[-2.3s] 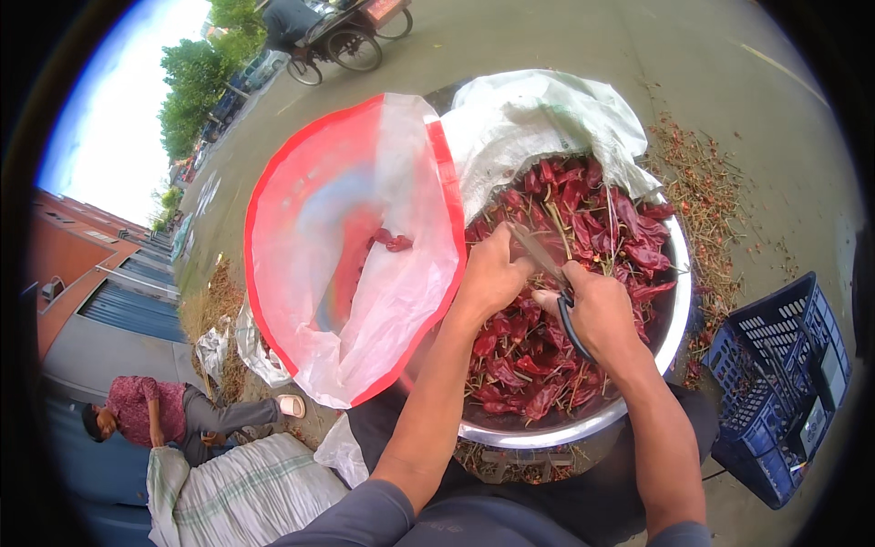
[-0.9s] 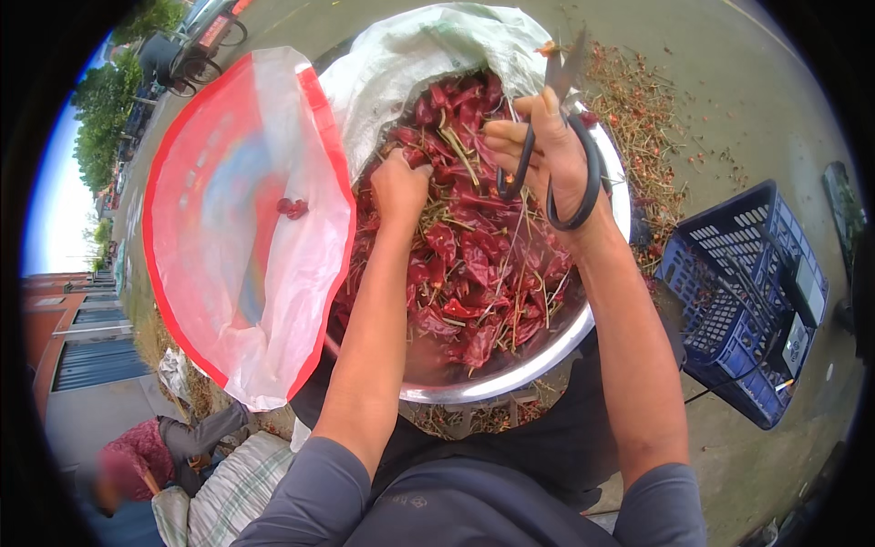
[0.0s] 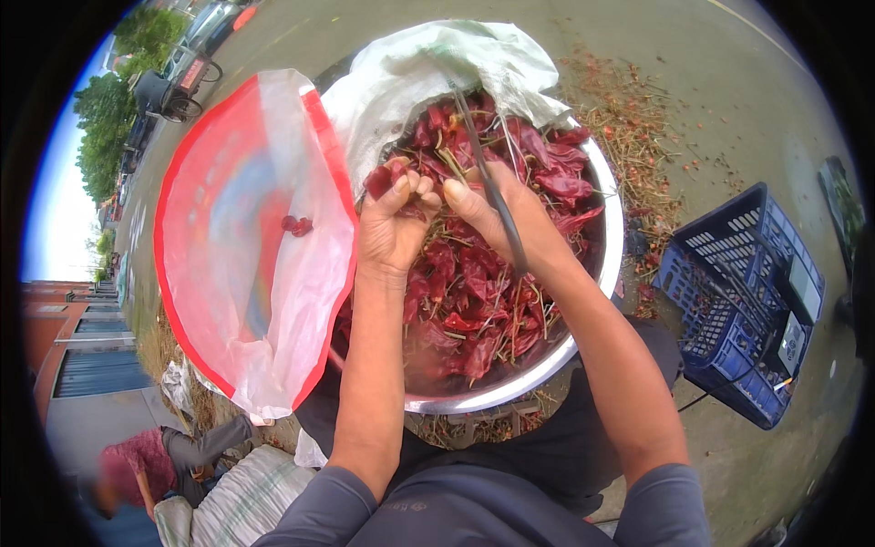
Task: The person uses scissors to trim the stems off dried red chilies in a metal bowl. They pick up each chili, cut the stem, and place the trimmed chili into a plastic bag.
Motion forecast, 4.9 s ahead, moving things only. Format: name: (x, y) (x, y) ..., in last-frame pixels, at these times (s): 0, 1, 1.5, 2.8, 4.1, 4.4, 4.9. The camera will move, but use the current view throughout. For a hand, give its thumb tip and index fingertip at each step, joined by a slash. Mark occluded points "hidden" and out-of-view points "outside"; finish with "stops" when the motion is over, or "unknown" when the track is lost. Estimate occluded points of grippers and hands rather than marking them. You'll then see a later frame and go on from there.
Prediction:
black-handled scissors: (485, 178) (485, 178) (467, 193) (592, 141) (482, 201) (486, 197) (477, 186)
bunch of dried red chilies: (390, 182) (401, 132) (387, 166) (249, 234) hidden hidden hidden
dried red chili: hidden hidden hidden hidden (414, 168) (423, 159) (429, 148)
left hand: (398, 176)/(402, 165) (411, 114)/(427, 113) (397, 152)/(406, 149) (364, 141)/(369, 132) (422, 174)/(416, 175) (435, 163)/(431, 155) (447, 148)/(445, 148)
right hand: (442, 192)/(473, 183) (445, 202)/(492, 190) (454, 217)/(491, 192) (618, 106)/(567, 121) (448, 226)/(495, 208) (457, 219)/(498, 205) (459, 184)/(473, 221)

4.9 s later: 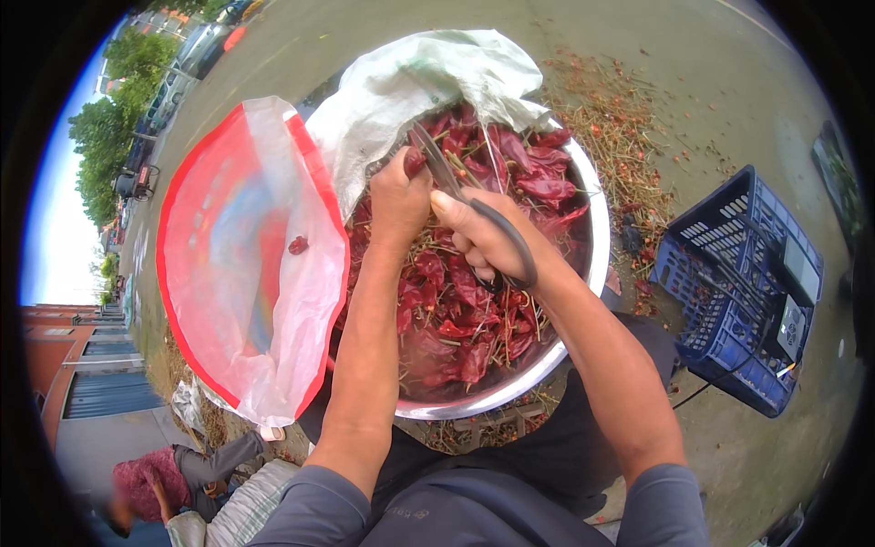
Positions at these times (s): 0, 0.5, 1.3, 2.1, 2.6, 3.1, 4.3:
black-handled scissors: (457, 196) (458, 197) (585, 125) (478, 188) (491, 180) (485, 172) (566, 142)
dried red chili: hidden hidden hidden (399, 158) (433, 134) (439, 121) hidden
left hand: (430, 160)/(428, 160) (440, 159)/(449, 159) (415, 188)/(412, 176) (413, 164)/(397, 159) (440, 142)/(436, 126) (448, 127)/(449, 118) (408, 161)/(402, 149)
right hand: (438, 196)/(456, 230) (462, 182)/(442, 225) (591, 87)/(561, 109) (438, 214)/(487, 191) (456, 191)/(498, 196) (468, 163)/(470, 197) (583, 98)/(545, 125)

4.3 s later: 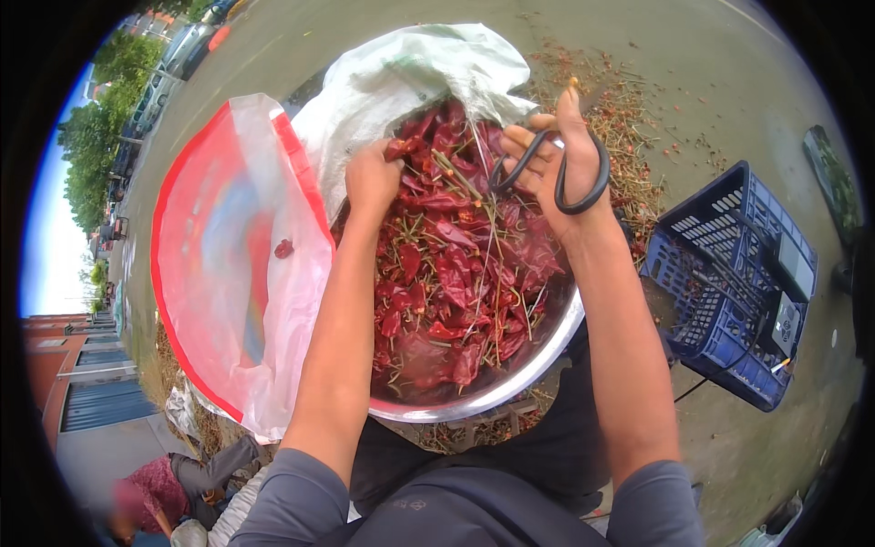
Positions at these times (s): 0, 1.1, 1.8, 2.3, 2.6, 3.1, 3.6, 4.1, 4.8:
black-handled scissors: (558, 139) (467, 185) (477, 182) (502, 150) (561, 147) (487, 176) (473, 193) (449, 199) (526, 126)
bunch of dried red chilies: (398, 149) (373, 173) (406, 156) (408, 18) (441, 169) (371, 174) (394, 192) (264, 243) hidden
left hand: (396, 159)/(389, 147) (364, 155)/(366, 150) (434, 152)/(438, 144) (440, 18)/(440, 25) (453, 188)/(442, 175) (400, 182)/(395, 180) (404, 207)/(400, 198) (393, 196)/(361, 156) (412, 191)/(412, 185)
right hand: (576, 95)/(535, 122) (435, 202)/(478, 190) (445, 203)/(488, 191) (480, 137)/(479, 154) (555, 98)/(528, 129) (441, 188)/(485, 179) (442, 208)/(482, 204) (425, 224)/(463, 201) (525, 112)/(485, 149)

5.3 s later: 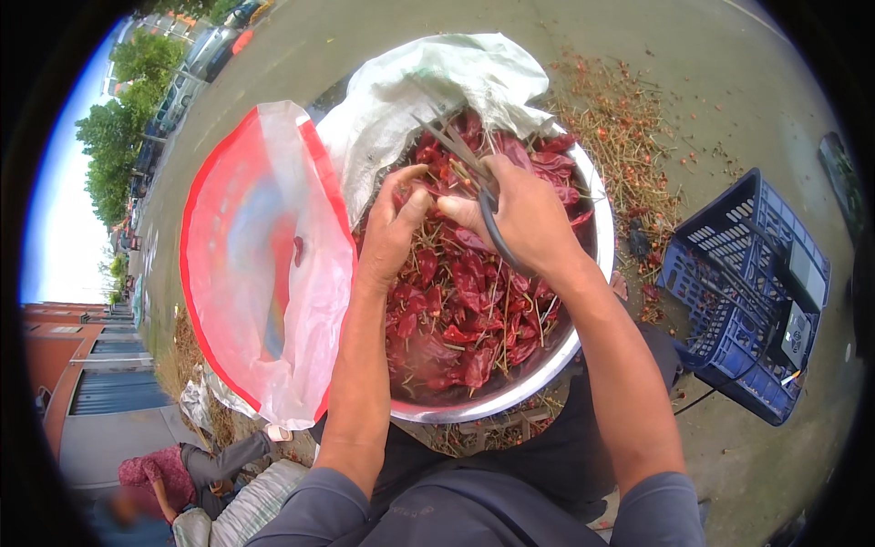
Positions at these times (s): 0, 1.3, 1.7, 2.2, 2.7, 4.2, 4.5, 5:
black-handled scissors: (483, 182) (451, 226) (457, 229) (460, 205) (551, 139) (465, 225) (459, 225) (445, 218)
bunch of dried red chilies: (406, 194) (372, 195) (381, 195) (420, 190) (407, 211) (372, 214) (385, 219) (385, 200)
left hand: (424, 191)/(423, 174) (389, 191)/(394, 172) (384, 195)/(396, 170) (431, 187)/(432, 172) (430, 199)/(423, 184) (367, 209)/(363, 202) (404, 206)/(401, 194) (407, 190)/(410, 178)
right hand: (442, 211)/(492, 189) (439, 262)/(475, 228) (442, 260)/(479, 235) (429, 211)/(474, 209) (512, 123)/(531, 149) (429, 251)/(472, 237) (435, 244)/(471, 225) (422, 229)/(439, 248)

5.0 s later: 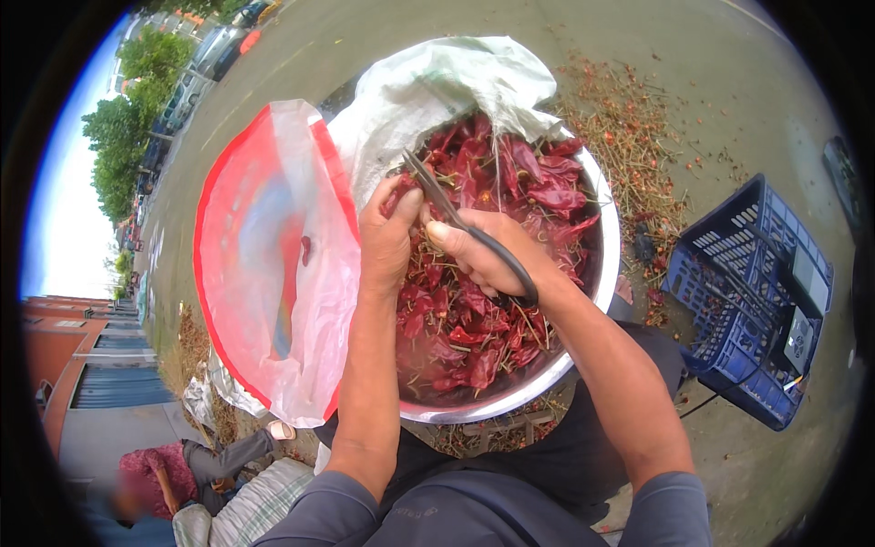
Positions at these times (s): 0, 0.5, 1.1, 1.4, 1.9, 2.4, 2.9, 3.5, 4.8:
black-handled scissors: (455, 219) (457, 219) (523, 164) (504, 169) (510, 173) (517, 161) (490, 187) (475, 195) (570, 144)
bunch of dried red chilies: (398, 200) (404, 186) (255, 238) (297, 255) hidden hidden hidden hidden hidden
bunch of dried red chilies: hidden hidden hidden (424, 177) (477, 139) (458, 112) (425, 160) (436, 168) (409, 184)
left hand: (418, 191)/(421, 179) (420, 190)/(428, 188) (332, 190)/(348, 175) (434, 185)/(413, 180) (479, 149)/(469, 147) (456, 118)/(447, 109) (434, 166)/(430, 160) (462, 166)/(463, 157) (423, 187)/(422, 194)
right hand: (433, 230)/(449, 249) (473, 197)/(446, 235) (504, 139)/(504, 181) (478, 159)/(492, 199) (470, 175)/(511, 193) (470, 181)/(523, 181) (469, 209)/(513, 200) (460, 199)/(469, 232) (571, 105)/(539, 128)

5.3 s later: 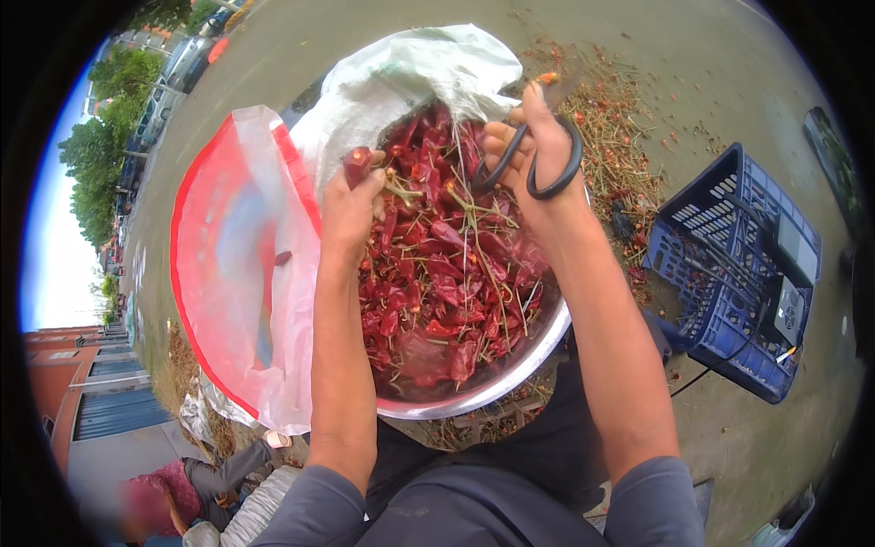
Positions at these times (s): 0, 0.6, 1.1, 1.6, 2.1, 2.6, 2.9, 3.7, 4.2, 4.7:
black-handled scissors: (539, 126) (586, 125) (449, 196) (443, 199) (444, 194) (445, 186) (438, 199) (542, 133) (519, 130) (464, 174)
bunch of dried red chilies: (360, 167) (422, 178) (342, 181) (361, 183) (344, 122) (358, 151) (347, 158) (248, 252) hidden hidden
dried red chili: hidden hidden hidden hidden hidden hidden hidden hidden (420, 157) (388, 175)
left hand: (382, 171)/(382, 150) (425, 184)/(417, 179) (364, 179)/(371, 173) (383, 184)/(386, 183) (371, 110)/(377, 106) (379, 151)/(379, 144) (374, 156)/(374, 151) (288, 188)/(311, 161) (418, 166)/(412, 150) (382, 189)/(377, 185)
right hand: (536, 85)/(508, 115) (587, 79)/(563, 100) (414, 224)/(457, 202) (417, 224)/(458, 210) (402, 218)/(449, 197) (411, 217)/(463, 195) (404, 215)/(448, 206) (567, 88)/(517, 118) (508, 85)/(489, 120) (422, 192)/(471, 180)

